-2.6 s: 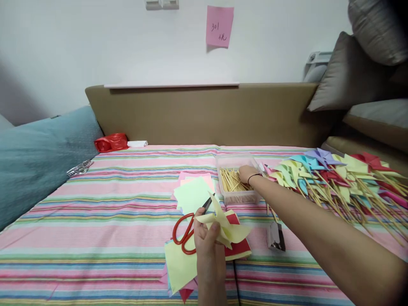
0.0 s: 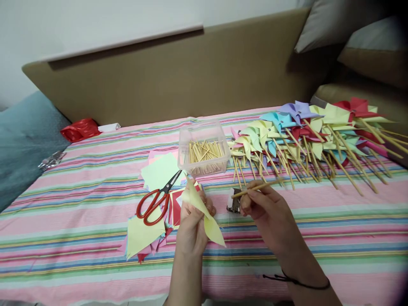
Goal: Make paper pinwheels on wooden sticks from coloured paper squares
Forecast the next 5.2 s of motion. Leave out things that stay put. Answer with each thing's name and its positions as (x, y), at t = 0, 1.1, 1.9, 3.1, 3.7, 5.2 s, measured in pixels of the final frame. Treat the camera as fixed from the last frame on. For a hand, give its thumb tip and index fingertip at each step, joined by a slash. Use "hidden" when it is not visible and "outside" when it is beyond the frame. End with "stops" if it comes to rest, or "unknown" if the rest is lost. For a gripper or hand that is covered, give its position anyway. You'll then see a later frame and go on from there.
yellow paper pinwheel: (201, 212) (216, 210) (209, 209) (211, 210) (216, 210) (203, 219)
wooden stick: (251, 190) (232, 208) (219, 205) (250, 194) (225, 201) (222, 211)
left hand: (205, 204)/(193, 179) (212, 202)/(192, 179) (205, 202)/(188, 183) (208, 203)/(195, 181) (211, 204)/(192, 183) (199, 202)/(189, 188)
right hand: (247, 190)/(248, 191) (233, 212)/(229, 206) (234, 213)/(230, 215) (247, 203)/(239, 173) (235, 207)/(237, 218) (232, 217)/(232, 224)

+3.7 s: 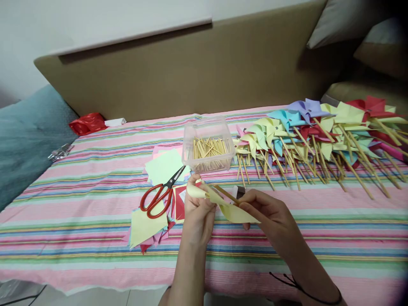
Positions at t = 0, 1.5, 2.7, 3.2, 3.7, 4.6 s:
yellow paper pinwheel: (221, 205) (208, 213) (203, 217) (207, 212) (201, 184) (220, 174)
wooden stick: (229, 196) (226, 206) (222, 215) (223, 211) (222, 203) (235, 200)
left hand: (216, 198)/(197, 177) (204, 195)/(194, 182) (194, 198)/(192, 179) (203, 197)/(192, 174) (203, 182)/(188, 184) (216, 183)/(210, 181)
right hand: (240, 202)/(241, 214) (236, 212)/(236, 219) (231, 219)/(234, 230) (231, 216)/(235, 228) (232, 204)/(228, 212) (237, 205)/(237, 209)

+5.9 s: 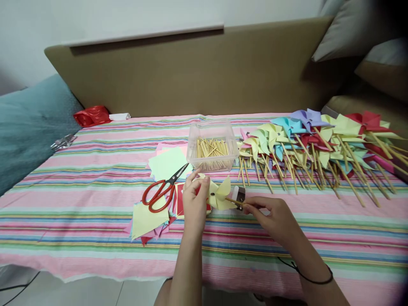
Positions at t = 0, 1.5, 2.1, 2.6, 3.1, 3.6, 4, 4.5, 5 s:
yellow paper pinwheel: (214, 194) (218, 174) (298, 135) (317, 132) (336, 128) (354, 125) stops
wooden stick: (237, 203) (234, 192) (311, 167) hidden hidden hidden hidden hidden hidden
red paper square: (182, 199) (182, 199) (182, 199) (182, 199) (182, 199) (182, 199) (182, 199) (179, 196) (180, 184)
small white box: (184, 191) (184, 191) (184, 191) (184, 191) (184, 191) (184, 191) (187, 194) (172, 194) (179, 196)
left hand: (207, 177)/(214, 186) (219, 178)/(212, 173) (216, 178)/(206, 173) (207, 172)/(202, 171) (197, 172)/(192, 170) (176, 174)/(171, 174) (192, 198)/(190, 184) (184, 199)/(173, 184) (189, 200)/(180, 187)
right hand: (246, 204)/(244, 214) (240, 198)/(240, 208) (311, 172)/(303, 175) unknown

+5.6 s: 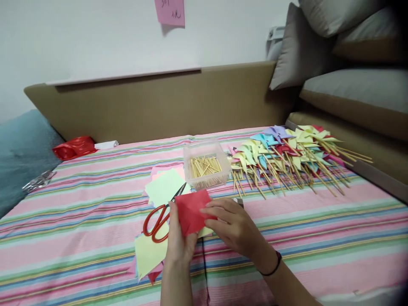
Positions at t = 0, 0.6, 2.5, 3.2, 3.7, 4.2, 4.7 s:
yellow paper pinwheel: (314, 134) (314, 134) hidden (325, 137) stops
red paper square: (194, 212) (194, 205) (190, 201) (189, 201) (190, 200) (201, 198) (223, 202)
left hand: (181, 199)/(193, 196) (191, 199)/(189, 193) (182, 199)/(179, 195) (182, 198)/(179, 194) (183, 199)/(179, 195) (194, 195)/(191, 190) (218, 198)/(212, 196)
right hand: (210, 223)/(204, 228) (296, 151)/(300, 150) unknown

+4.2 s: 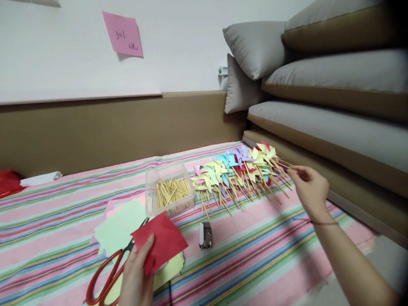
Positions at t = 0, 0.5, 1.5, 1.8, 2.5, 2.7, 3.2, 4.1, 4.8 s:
red paper square: (160, 242) (183, 241) (201, 246) (205, 241) (202, 245) (200, 245) (205, 245) (208, 247) (207, 251)
left hand: (155, 237)/(152, 230) (180, 236)/(177, 232) (201, 246)/(198, 240) (202, 241)/(201, 235) (205, 240)/(201, 232) (203, 241)/(196, 234) (209, 243)/(199, 232) (197, 240)/(189, 229) (205, 241)/(193, 232)
right hand: (284, 171)/(284, 170) (201, 233)/(201, 231) (213, 232)/(215, 232) (217, 227)/(216, 222) (217, 237)/(208, 241) (215, 235)/(211, 225) (209, 239)/(212, 215) (210, 236)/(215, 214) (208, 241)/(213, 216)

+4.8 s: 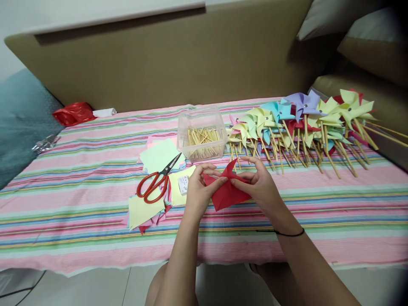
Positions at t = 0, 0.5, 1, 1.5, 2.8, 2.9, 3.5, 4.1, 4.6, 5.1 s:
red paper square: (228, 186) (226, 185) (228, 185) (223, 175) (227, 181) (227, 181) (230, 183) (226, 180) (226, 184) (229, 185)
left hand: (228, 177)/(216, 168) (226, 176)/(212, 167) (229, 178)/(214, 168) (222, 171)/(205, 168) (228, 176)/(209, 168) (229, 177)/(209, 168) (230, 179)/(213, 168) (227, 176)/(208, 168) (227, 180)/(207, 168) (230, 180)/(208, 168)
right hand: (231, 178)/(240, 161) (230, 178)/(239, 160) (230, 179)/(240, 161) (235, 170)/(241, 160) (230, 177)/(240, 161) stops

